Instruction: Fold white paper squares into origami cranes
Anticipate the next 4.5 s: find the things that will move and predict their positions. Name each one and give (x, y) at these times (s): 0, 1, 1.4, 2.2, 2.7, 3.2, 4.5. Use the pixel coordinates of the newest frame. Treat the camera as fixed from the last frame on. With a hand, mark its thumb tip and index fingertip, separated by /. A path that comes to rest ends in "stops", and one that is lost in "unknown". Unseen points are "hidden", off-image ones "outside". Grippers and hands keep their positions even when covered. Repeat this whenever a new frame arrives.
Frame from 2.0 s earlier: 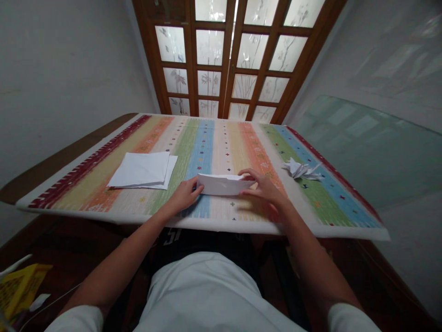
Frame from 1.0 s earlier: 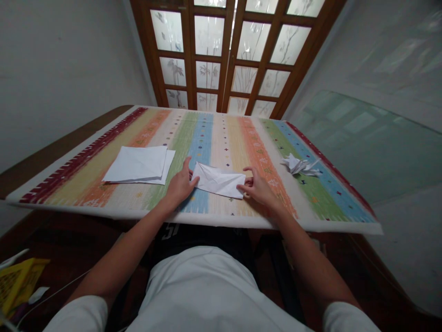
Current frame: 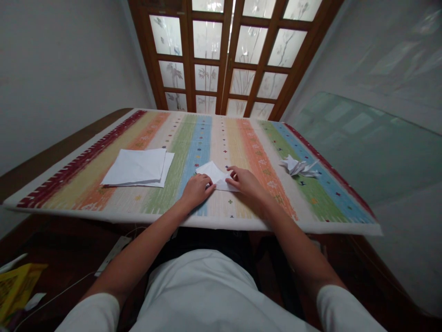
white folded origami paper: (216, 177) (222, 177) (217, 177) (212, 178) (215, 174) (224, 185) (224, 184)
left hand: (214, 186)/(212, 188) (213, 186)/(216, 184) (208, 173)/(205, 172) (203, 172)/(205, 166) (216, 182)/(216, 174) (217, 188)/(220, 181) (216, 188)/(223, 183)
right hand: (226, 181)/(225, 175) (231, 174)/(229, 171) (227, 181)/(227, 165) (231, 187)/(218, 180) (224, 181)/(223, 180) (225, 177)/(220, 176) (223, 185)/(220, 176)

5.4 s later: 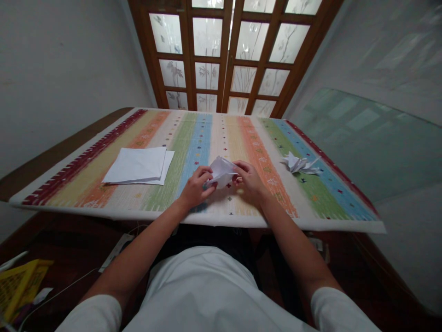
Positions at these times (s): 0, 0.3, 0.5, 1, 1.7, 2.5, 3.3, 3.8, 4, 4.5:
white folded origami paper: (221, 172) (218, 174) (218, 176) (216, 171) (217, 177) (219, 181) (218, 183) stops
left hand: (213, 183)/(212, 182) (209, 175)/(205, 168) (207, 174)/(205, 168) (204, 170)/(206, 168) (212, 185)/(213, 187) (211, 184)/(213, 185) (211, 184)/(216, 180) stops
right hand: (230, 168)/(229, 169) (227, 176)/(225, 158) (230, 175)/(226, 159) (226, 173)/(222, 173) (221, 189)/(220, 185) (222, 180)/(221, 172) (223, 177)/(219, 177) (225, 180)/(222, 175) (225, 182)/(221, 173) (224, 184)/(220, 167)

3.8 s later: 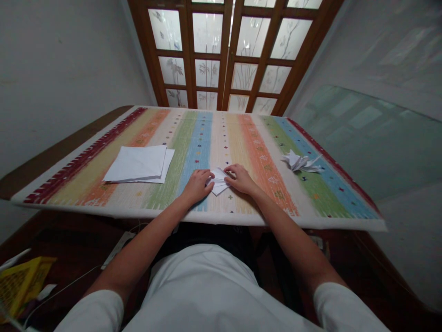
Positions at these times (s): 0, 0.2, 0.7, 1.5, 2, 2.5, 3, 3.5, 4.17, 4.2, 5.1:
left hand: (212, 183)/(215, 180) (211, 184)/(214, 182) (211, 185)/(216, 181) (211, 182)/(212, 172) (205, 184)/(210, 185) (219, 197)/(213, 191) (213, 189)/(214, 187) (211, 188)/(213, 178) (212, 188)/(216, 184) (213, 189)/(216, 184) (215, 194)/(216, 179)
right hand: (226, 179)/(223, 174) (226, 181)/(222, 171) (224, 183)/(220, 166) (223, 187)/(224, 184) (224, 189)/(223, 191) (220, 194)/(222, 194) (222, 185)/(220, 178) (226, 181)/(221, 177) (224, 185)/(220, 187) (224, 185)/(220, 187) (224, 182)/(225, 182)

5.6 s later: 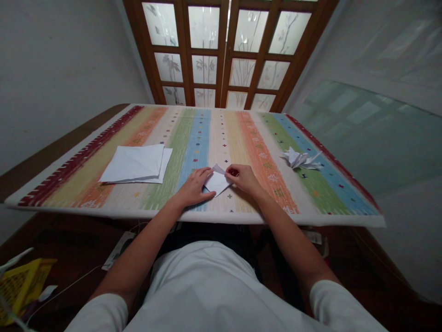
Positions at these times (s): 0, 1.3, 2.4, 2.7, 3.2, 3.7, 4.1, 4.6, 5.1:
left hand: (213, 193)/(215, 173) (217, 189)/(215, 168) (213, 186)/(218, 169) (207, 185)/(217, 170) (207, 175)/(213, 170) (209, 174)/(212, 173) (215, 187)/(217, 178) (212, 187)/(214, 172) (202, 179)/(206, 181)
right hand: (225, 175)/(225, 177) (216, 185)/(214, 173) (216, 181)/(219, 178) (220, 175)/(224, 167) (219, 179)/(221, 173) (215, 183)/(213, 174) (223, 177)/(216, 181) (216, 187)/(217, 182) (224, 169)/(222, 174)

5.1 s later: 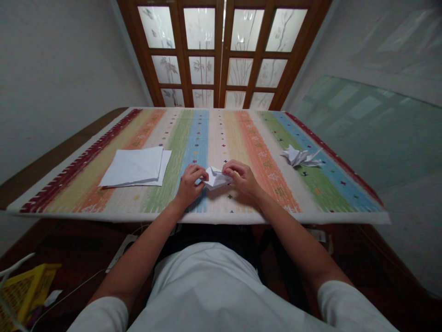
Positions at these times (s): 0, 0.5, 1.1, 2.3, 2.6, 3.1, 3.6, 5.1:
left hand: (202, 180)/(206, 182) (208, 183)/(211, 186) (215, 193)/(216, 176) (221, 190)/(215, 169) (219, 187)/(213, 169) (214, 182)/(213, 170) (215, 182)/(213, 172) (210, 175)/(213, 170)
right hand: (224, 170)/(222, 175) (218, 182)/(223, 188) (226, 177)/(223, 174) unknown

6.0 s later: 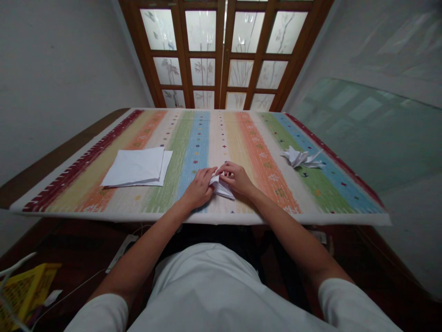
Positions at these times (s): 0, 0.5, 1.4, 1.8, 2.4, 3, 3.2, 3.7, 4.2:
white folded origami paper: (220, 186) (221, 189) (215, 185) (214, 182) (212, 177) (214, 178) (212, 178) (215, 177) (219, 174)
left hand: (209, 186)/(218, 171) (212, 190)/(217, 190) (207, 178)/(210, 171) (208, 179)/(211, 180) (211, 175)/(212, 174) (211, 174)/(212, 172) (209, 174)/(208, 166) (210, 176)/(210, 170) (213, 185)/(215, 179)
right hand: (219, 176)/(215, 177) (225, 181)/(221, 184) (219, 180)/(218, 180) (218, 180)/(221, 179) (223, 181)/(216, 169) (217, 182)/(214, 173) (216, 189)/(214, 176) (221, 172)/(221, 167) (223, 173)/(222, 176)

